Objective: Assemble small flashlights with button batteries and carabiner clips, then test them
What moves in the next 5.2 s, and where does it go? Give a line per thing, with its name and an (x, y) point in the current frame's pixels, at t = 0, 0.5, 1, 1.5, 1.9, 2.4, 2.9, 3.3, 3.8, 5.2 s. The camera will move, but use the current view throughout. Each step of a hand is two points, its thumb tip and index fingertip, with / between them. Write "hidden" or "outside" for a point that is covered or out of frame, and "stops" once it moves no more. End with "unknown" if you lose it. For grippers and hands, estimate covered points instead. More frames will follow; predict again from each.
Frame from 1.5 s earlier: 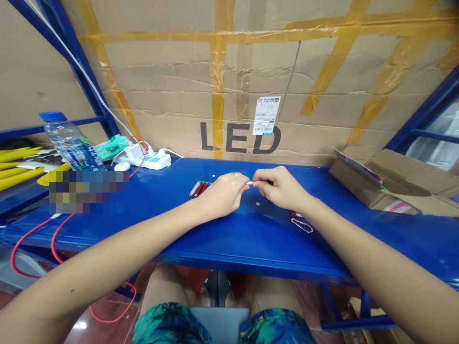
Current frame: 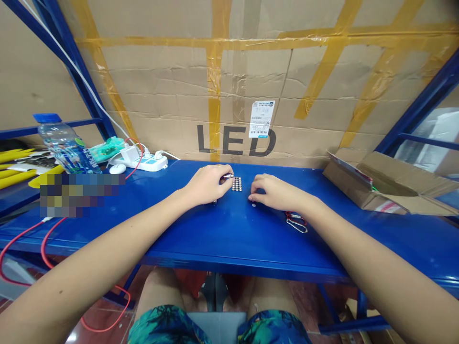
blue mini flashlight: (227, 177) (227, 176) (254, 208) (258, 204) (242, 183) (237, 182) (238, 182) (237, 179) (241, 183) (243, 177)
blue carabiner clip: (257, 190) (253, 186) (259, 172) (257, 178) (255, 177) (248, 184) (249, 182) (248, 181) (249, 181) hidden
left hand: (233, 178)/(232, 180) (233, 179)/(233, 179) (252, 210)/(255, 216) (258, 207)/(256, 209) (251, 185)/(250, 182) (242, 183)/(244, 185) (244, 182)/(244, 185) (249, 185)/(242, 177) (246, 182)/(244, 187) (244, 179)/(245, 178)
right hand: (250, 198)/(254, 201) (258, 188)/(254, 191) (262, 170)/(260, 175) (260, 172)/(259, 179) (256, 176)/(255, 181) (248, 183)/(251, 189) (248, 180)/(254, 184) (252, 180)/(257, 184) (254, 182)/(259, 187) (247, 182)/(250, 190)

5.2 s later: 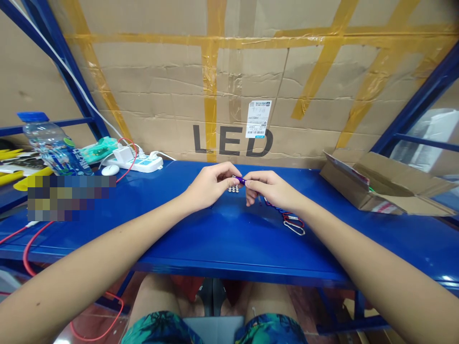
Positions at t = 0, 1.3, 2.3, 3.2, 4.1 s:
blue mini flashlight: (239, 179) (246, 178) (246, 178) (250, 177) (252, 175)
left hand: (240, 181)/(241, 179) (212, 144)/(234, 159) stops
right hand: (243, 183)/(246, 192) (250, 179)/(249, 186) (252, 179)/(249, 185) (253, 178)/(253, 185) (254, 174)/(255, 182)

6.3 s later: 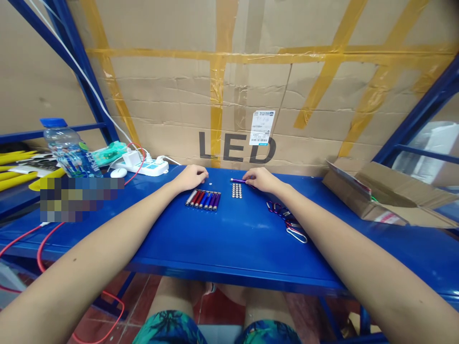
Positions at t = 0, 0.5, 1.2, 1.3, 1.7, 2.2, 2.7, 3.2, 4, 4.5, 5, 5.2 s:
blue mini flashlight: (217, 201) (217, 201) (217, 201) (217, 201) (217, 201) (220, 206) (222, 203) (264, 187) (256, 192) (254, 196) (250, 200) (251, 199)
left hand: (207, 175)/(208, 180) (206, 175)/(207, 179) (205, 175)/(206, 179) (208, 176)/(209, 179) (219, 192)/(226, 190) (228, 201)/(226, 188) (214, 169)/(216, 171) (234, 192)/(240, 196) (239, 200)/(241, 204) (240, 203)/(240, 207) (243, 199)/(244, 200) (246, 197)/(247, 198)
right hand: (247, 181)/(243, 182) (247, 182)/(243, 183) (248, 179)/(244, 180) (249, 178)/(245, 179) (243, 179)/(240, 183) (241, 183)/(241, 189) (220, 210)/(225, 216) (268, 193)/(266, 185) (257, 198)/(256, 194) (255, 202)/(254, 198) (254, 205)/(247, 204) (255, 205)/(248, 204)

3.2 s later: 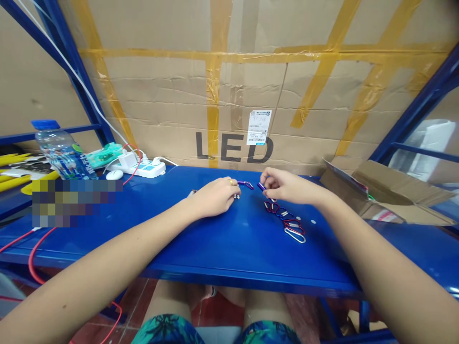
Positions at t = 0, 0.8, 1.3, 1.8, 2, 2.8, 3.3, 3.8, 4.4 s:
blue mini flashlight: (262, 187) (254, 192) (251, 196) (248, 200) (249, 200) (251, 199) (250, 200) (250, 199) (247, 198)
left hand: (231, 193)/(238, 197) (236, 201)/(239, 204) (237, 204)/(238, 208) (241, 199)/(242, 201) (244, 198)/(245, 199) (246, 196)/(249, 198) (234, 202)/(232, 207) (244, 195)/(245, 197) (246, 199)/(246, 194)
right hand: (265, 193)/(263, 185) (254, 198)/(254, 194) (252, 203)/(251, 199) (252, 206)/(245, 204) (252, 206)/(245, 205) (250, 202)/(244, 201) stops

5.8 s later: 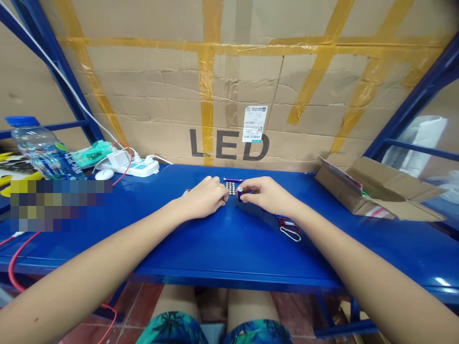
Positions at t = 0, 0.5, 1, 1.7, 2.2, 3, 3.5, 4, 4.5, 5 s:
blue mini flashlight: (241, 192) (239, 197) (237, 191) (205, 162) (217, 167) (231, 193) (229, 195) (234, 194) (235, 194) (232, 183)
silver flashlight end cap: hidden hidden hidden (210, 193) (241, 180) (239, 188) (239, 194) (240, 194) (241, 194) (238, 183)
left hand: (223, 199)/(224, 205) (237, 193)/(240, 194) (237, 193)/(237, 189) (206, 155)/(208, 154) (221, 168)/(223, 167) (234, 183)/(230, 200) (239, 195)/(237, 198) (238, 195)/(236, 199) (239, 194)/(236, 200) (233, 185)/(234, 186)
right hand: (241, 196)/(237, 197) (240, 201)/(237, 202) (237, 196)/(236, 199) (213, 193)/(214, 198) (241, 179)/(241, 182) (243, 187)/(238, 192) (246, 192)/(245, 203) (241, 193)/(248, 202) (243, 194)/(248, 203) (245, 187)/(242, 187)

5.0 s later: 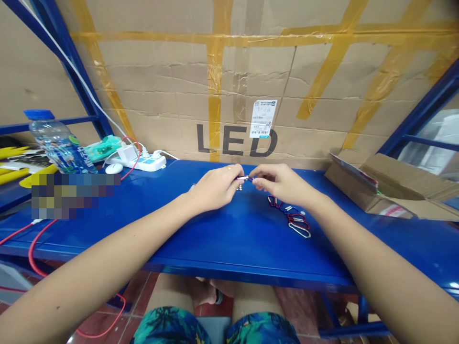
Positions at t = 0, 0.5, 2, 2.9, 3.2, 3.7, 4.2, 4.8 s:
blue mini flashlight: (241, 178) (210, 164) (223, 174) (225, 174) (229, 178) (231, 179) (232, 180) (237, 181)
silver flashlight end cap: (247, 178) hidden (231, 173) (233, 172) (236, 176) (239, 177) (240, 178) (243, 179)
blue carabiner clip: (272, 201) (272, 201) (270, 199) (252, 200) (250, 189) (247, 180) stops
left hand: (242, 180)/(242, 181) (220, 162)/(219, 165) (230, 172)/(229, 174) (231, 176)/(235, 173) (239, 182)/(240, 179) (242, 182)/(242, 185) (242, 182)/(242, 185) (247, 185)/(239, 180)
right hand: (254, 181)/(250, 182) (264, 183)/(264, 186) (269, 199)/(271, 200) (257, 201)/(257, 204) (250, 186)/(254, 191) (247, 182)/(255, 184) (245, 181)/(256, 181) (253, 178)/(253, 185)

